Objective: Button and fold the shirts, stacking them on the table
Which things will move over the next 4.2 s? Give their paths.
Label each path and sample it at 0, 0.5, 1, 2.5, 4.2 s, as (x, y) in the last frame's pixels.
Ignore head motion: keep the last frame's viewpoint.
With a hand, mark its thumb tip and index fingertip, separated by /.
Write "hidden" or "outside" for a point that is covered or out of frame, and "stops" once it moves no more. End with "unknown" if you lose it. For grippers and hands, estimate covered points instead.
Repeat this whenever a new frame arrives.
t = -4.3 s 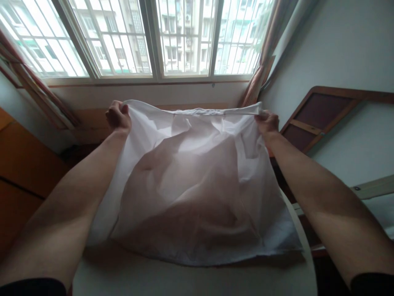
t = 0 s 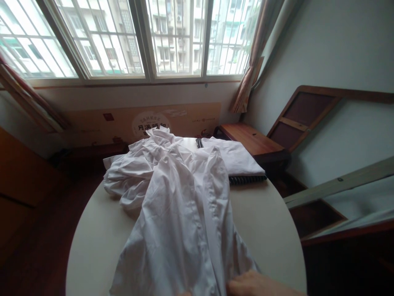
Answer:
white button-up shirt: (189, 222) (184, 224) (187, 221) (181, 220) (185, 213)

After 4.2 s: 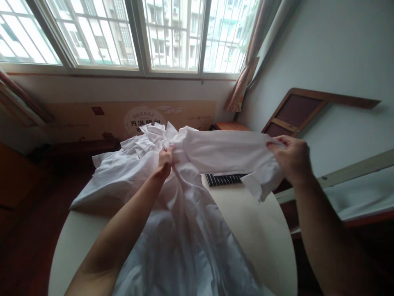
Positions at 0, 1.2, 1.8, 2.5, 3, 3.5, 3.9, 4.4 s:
white button-up shirt: (182, 214) (177, 210) (178, 205) (178, 214) (177, 218) (178, 212) (177, 214) (178, 204)
left hand: (175, 145)/(176, 146) (127, 147)/(124, 147) (154, 141)/(157, 134) (131, 167)/(129, 164) (131, 162)/(130, 166) (135, 143)/(130, 143) (136, 166)/(139, 158) (146, 128)/(139, 126)

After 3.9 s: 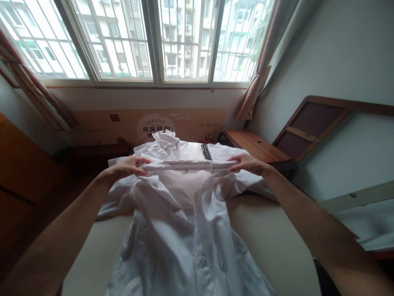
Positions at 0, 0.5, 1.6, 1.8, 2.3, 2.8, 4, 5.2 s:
white button-up shirt: (186, 224) (187, 213) (189, 222) (190, 222) (189, 222) (188, 231) (189, 225) (188, 221)
left hand: (148, 172)/(150, 164) (158, 136)/(152, 134) (185, 244)/(182, 248) (189, 266)/(186, 269) (185, 228)/(192, 222) (192, 256)/(185, 248) (187, 166)/(177, 163) (176, 159)/(181, 158)
right hand: (230, 168)/(228, 164) (222, 134)/(223, 137) (212, 295)/(217, 294) outside (200, 236)/(198, 237) (210, 270)/(205, 263) (199, 165)/(206, 167) (216, 160)/(216, 152)

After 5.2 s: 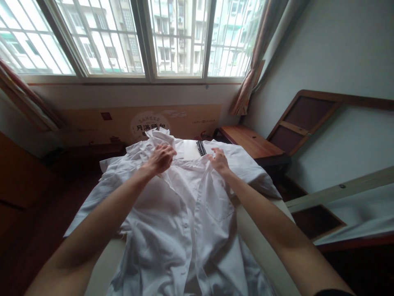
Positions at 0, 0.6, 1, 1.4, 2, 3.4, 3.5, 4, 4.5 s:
left hand: (170, 158)/(175, 157) (175, 167)/(174, 165) (166, 158)/(165, 152) (164, 160)/(162, 161) (163, 154)/(162, 156) (177, 171)/(179, 172) (178, 169)/(179, 171) (181, 167)/(182, 167) (181, 164)/(183, 165)
right hand: (211, 157)/(211, 150) (189, 174)/(185, 172) (196, 154)/(198, 153) (203, 163)/(200, 161) (205, 162)/(201, 159) (198, 165)/(195, 162) (197, 164)/(194, 161) (187, 163)/(185, 164) (189, 165)/(186, 164)

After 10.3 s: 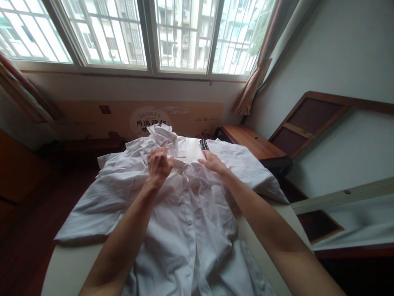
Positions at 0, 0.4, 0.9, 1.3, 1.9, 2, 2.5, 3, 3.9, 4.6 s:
white button-up shirt: (186, 220) (186, 220) (186, 218) (188, 214) (188, 220) (189, 222) (191, 224) (188, 220) (190, 216) (192, 228)
left hand: (173, 158)/(170, 151) (175, 161)/(172, 162) (169, 151)/(169, 151) (175, 156)/(172, 153) (191, 182)/(195, 175) (191, 186)/(194, 175) (187, 185)/(193, 170) (176, 156)/(170, 152) (183, 158)/(187, 152) (190, 192)/(187, 175)
right hand: (198, 159)/(200, 155) (199, 170)/(201, 167) (212, 153)/(211, 162) (210, 146)/(209, 146) (203, 189)/(197, 189) (208, 219)/(196, 216) (222, 246)/(215, 251) (196, 154)/(198, 150) (204, 151)/(206, 147) (188, 193)/(190, 177)

